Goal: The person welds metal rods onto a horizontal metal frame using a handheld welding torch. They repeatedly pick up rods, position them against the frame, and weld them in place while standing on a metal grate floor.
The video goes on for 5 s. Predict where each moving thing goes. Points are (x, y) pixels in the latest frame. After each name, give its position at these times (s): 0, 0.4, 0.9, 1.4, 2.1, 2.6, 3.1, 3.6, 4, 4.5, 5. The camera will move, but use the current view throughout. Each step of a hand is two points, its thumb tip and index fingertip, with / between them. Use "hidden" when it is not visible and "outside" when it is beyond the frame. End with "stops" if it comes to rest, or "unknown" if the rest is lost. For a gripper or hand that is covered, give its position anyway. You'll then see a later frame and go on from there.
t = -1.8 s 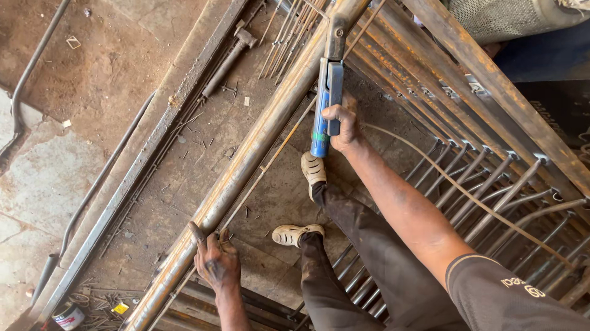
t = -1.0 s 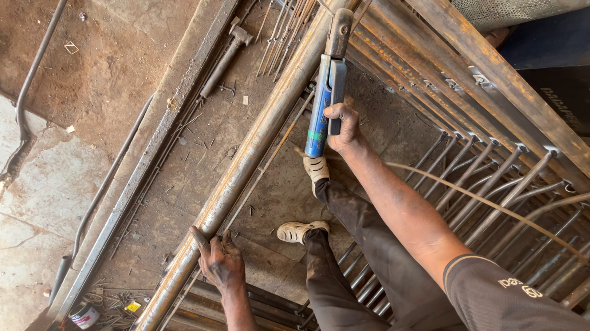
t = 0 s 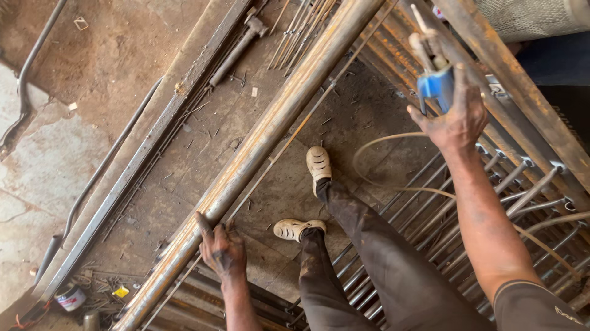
blue welding electrode holder: (435, 78) (437, 44) (435, 37) (423, 35) (423, 37) (420, 37) (417, 39) (401, 69) (371, 80) (371, 83) (364, 78)
left hand: (229, 221)/(222, 223) (229, 219)/(220, 224) (229, 216)/(220, 221) (231, 213)/(220, 219) (229, 215)/(217, 222) (229, 215)/(218, 221) (228, 215)/(218, 222) (228, 213)/(220, 220) (234, 213)/(225, 217) (263, 177)/(243, 177) (310, 103)/(292, 78)
right hand: (413, 108)/(464, 69) (421, 81)/(461, 31) (417, 76)/(454, 21) (409, 72)/(441, 19) (406, 74)/(439, 20) (407, 74)/(435, 19) (406, 72)/(435, 23) (406, 84)/(389, 59) (382, 98)/(366, 63) (383, 104)/(366, 67) (378, 101)/(353, 71)

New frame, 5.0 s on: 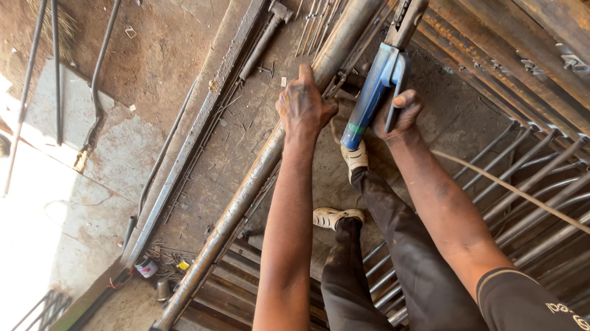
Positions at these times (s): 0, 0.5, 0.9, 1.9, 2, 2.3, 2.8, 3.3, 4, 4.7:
blue welding electrode holder: (383, 74) (381, 74) (378, 74) (403, 138) (398, 140) (363, 138) (351, 136) (348, 136) stops
left hand: (328, 102)/(308, 77) (324, 98)/(308, 82) (322, 101)/(307, 82) (311, 99)/(305, 82) (310, 98)/(305, 82) (311, 98)/(305, 83) (311, 100)/(303, 83) (319, 98)/(302, 74) (315, 96)/(296, 80) (313, 97)/(297, 81)
right hand: (398, 100)/(372, 66) (394, 96)/(369, 64) (391, 93)/(366, 63) (400, 163)/(385, 128) (384, 165)/(380, 134) (338, 161)/(383, 126) (325, 163)/(372, 123) (326, 161)/(367, 122) (323, 161)/(332, 135) (323, 162)/(358, 128)

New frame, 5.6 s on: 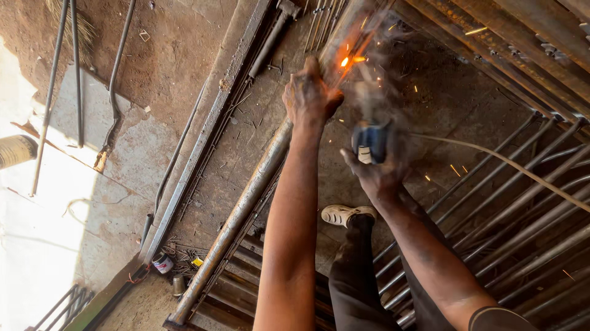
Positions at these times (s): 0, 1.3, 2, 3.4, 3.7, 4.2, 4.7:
blue welding electrode holder: (371, 135) (353, 148) (345, 146) (343, 146) (347, 146) stops
left hand: (339, 85)/(318, 72) (304, 123)/(291, 112) (303, 129)/(294, 113) (316, 121)/(298, 110) (310, 126)/(297, 109) (306, 125)/(297, 112) (320, 122)/(302, 111)
right hand: (339, 150)/(378, 119) (328, 172)/(374, 137) (324, 172)/(364, 136) (326, 172)/(350, 138) (327, 171)/(363, 134) (327, 172)/(363, 135) (331, 170)/(367, 134)

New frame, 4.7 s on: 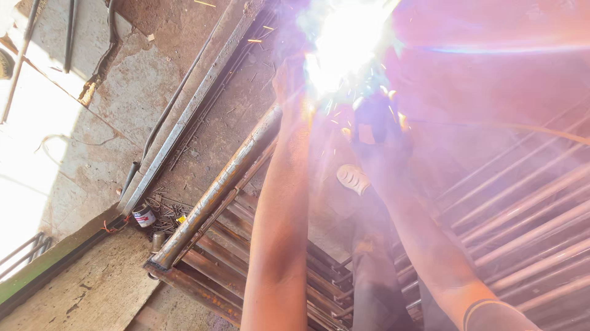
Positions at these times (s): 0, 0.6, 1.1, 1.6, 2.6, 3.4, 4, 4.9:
blue welding electrode holder: (372, 110) (366, 134) (334, 150) (322, 136) (323, 133) (316, 134) stops
left hand: (339, 75)/(319, 58) (263, 125)/(248, 111) (267, 121)/(245, 108) (260, 123)/(247, 107) stops
right hand: (344, 135)/(396, 94) (337, 157)/(387, 117) (313, 175)/(351, 133) (306, 167)/(340, 121) (311, 163)/(332, 121) (305, 163)/(326, 120) stops

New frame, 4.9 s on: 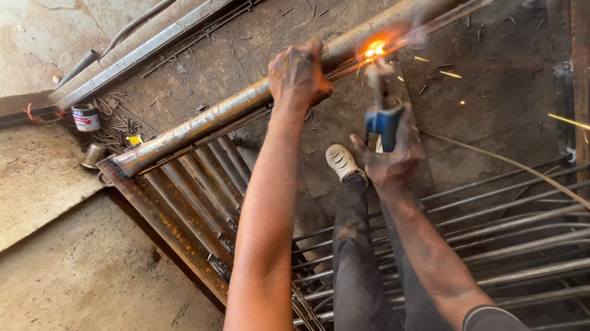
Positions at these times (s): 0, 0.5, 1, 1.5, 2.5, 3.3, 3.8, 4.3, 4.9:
blue welding electrode holder: (383, 114) (373, 128) (333, 142) (331, 136) (325, 126) (321, 126) (322, 127) (322, 125) (328, 126)
left hand: (314, 81)/(314, 60) (275, 110)/(255, 64) (261, 93)/(250, 77) (269, 102)/(254, 69) (265, 97)/(259, 67) (266, 97)/(258, 70) (271, 90)/(259, 72) (262, 84)/(258, 71) (268, 96)/(255, 67)
right hand: (349, 138)/(409, 105) (344, 151)/(396, 114) (316, 166)/(351, 124) (317, 161)/(347, 120) (317, 156)/(338, 112) (311, 154)/(333, 112) (313, 154)/(333, 111) (315, 154)/(330, 111) (319, 155)/(337, 119)

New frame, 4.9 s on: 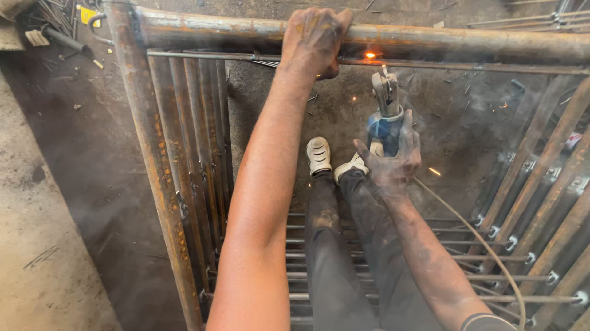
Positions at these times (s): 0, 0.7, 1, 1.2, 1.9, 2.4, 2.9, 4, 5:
blue welding electrode holder: (385, 120) (333, 131) (313, 120) (308, 117) (300, 110) (301, 109) (299, 113) (372, 129) outside
left hand: (328, 63)/(336, 28) (234, 63)/(216, 63) (231, 65)/(216, 63) (227, 64)/(213, 59) (215, 62)/(212, 61) (224, 64)/(218, 56) (236, 70)/(218, 60) (217, 72)/(213, 70) (400, 267)/(393, 265)
right hand: (354, 144)/(405, 116) (314, 157)/(352, 117) (297, 150)/(330, 106) (294, 146)/(323, 101) (288, 142)/(311, 92) (289, 140)/(312, 91) (286, 143)/(309, 93) (373, 149)/(368, 104) (551, 252)/(578, 225)

